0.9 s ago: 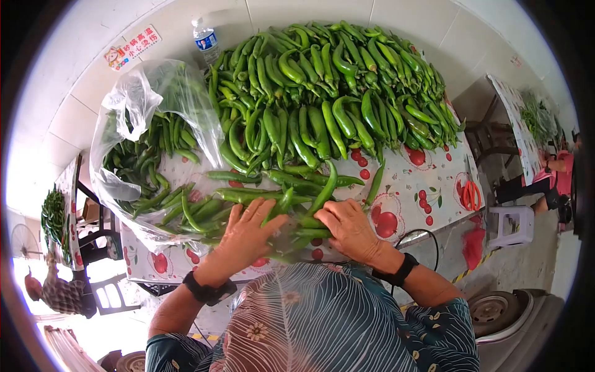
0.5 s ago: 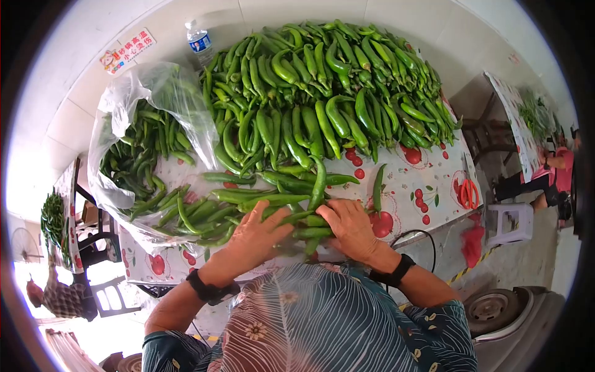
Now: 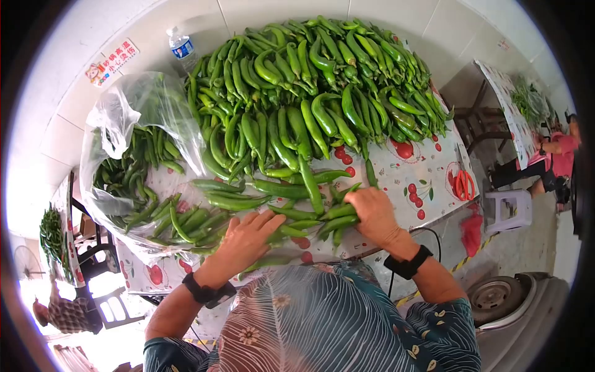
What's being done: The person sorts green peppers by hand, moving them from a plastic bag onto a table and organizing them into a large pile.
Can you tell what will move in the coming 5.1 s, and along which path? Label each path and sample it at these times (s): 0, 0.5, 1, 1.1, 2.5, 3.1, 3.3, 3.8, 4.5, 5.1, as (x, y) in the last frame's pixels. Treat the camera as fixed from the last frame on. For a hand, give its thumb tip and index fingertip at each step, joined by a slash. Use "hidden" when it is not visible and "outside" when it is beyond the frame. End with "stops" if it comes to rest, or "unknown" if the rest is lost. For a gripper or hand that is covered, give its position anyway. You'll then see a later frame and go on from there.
long light green pepper: (340, 212) (368, 192) (386, 178) (386, 178) (397, 109) (370, 106) (371, 113) stops
plump green pepper: hidden hidden hidden hidden (384, 177) (384, 177) (384, 177) (380, 180) (388, 98) (389, 107)
long tapered green pepper: (288, 230) (311, 236) (303, 233) (310, 229) (333, 213) stops
curved green pepper: (311, 186) (317, 169) stops
left hand: (265, 249)/(281, 218) (293, 239)/(311, 214) (254, 259)/(271, 233) (262, 254)/(280, 230) (277, 240)/(279, 221) stops
right hand: (356, 212)/(349, 200) (381, 205)/(375, 183) (371, 211)/(366, 200) (376, 205)/(371, 197) (400, 134)/(407, 121) (374, 121)/(380, 108) (381, 125)/(382, 117) (394, 183)/(384, 168) (393, 111)/(399, 104) (389, 166)/(389, 153)

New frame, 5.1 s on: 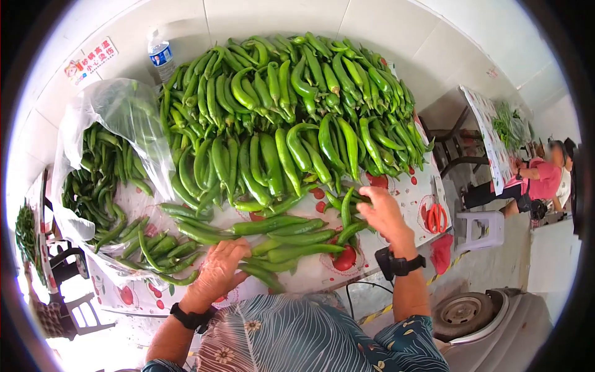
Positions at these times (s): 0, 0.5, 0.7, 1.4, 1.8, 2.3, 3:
handful of small green peppers: (359, 198) (358, 202) (361, 202) (392, 134) (404, 131) (410, 132) (410, 136)
right hand: (362, 204)/(363, 190) (356, 214)/(362, 197) (360, 213)/(367, 194) (385, 144)/(401, 134) (397, 140)/(415, 128) (417, 142)/(421, 135) (413, 163)/(413, 159)

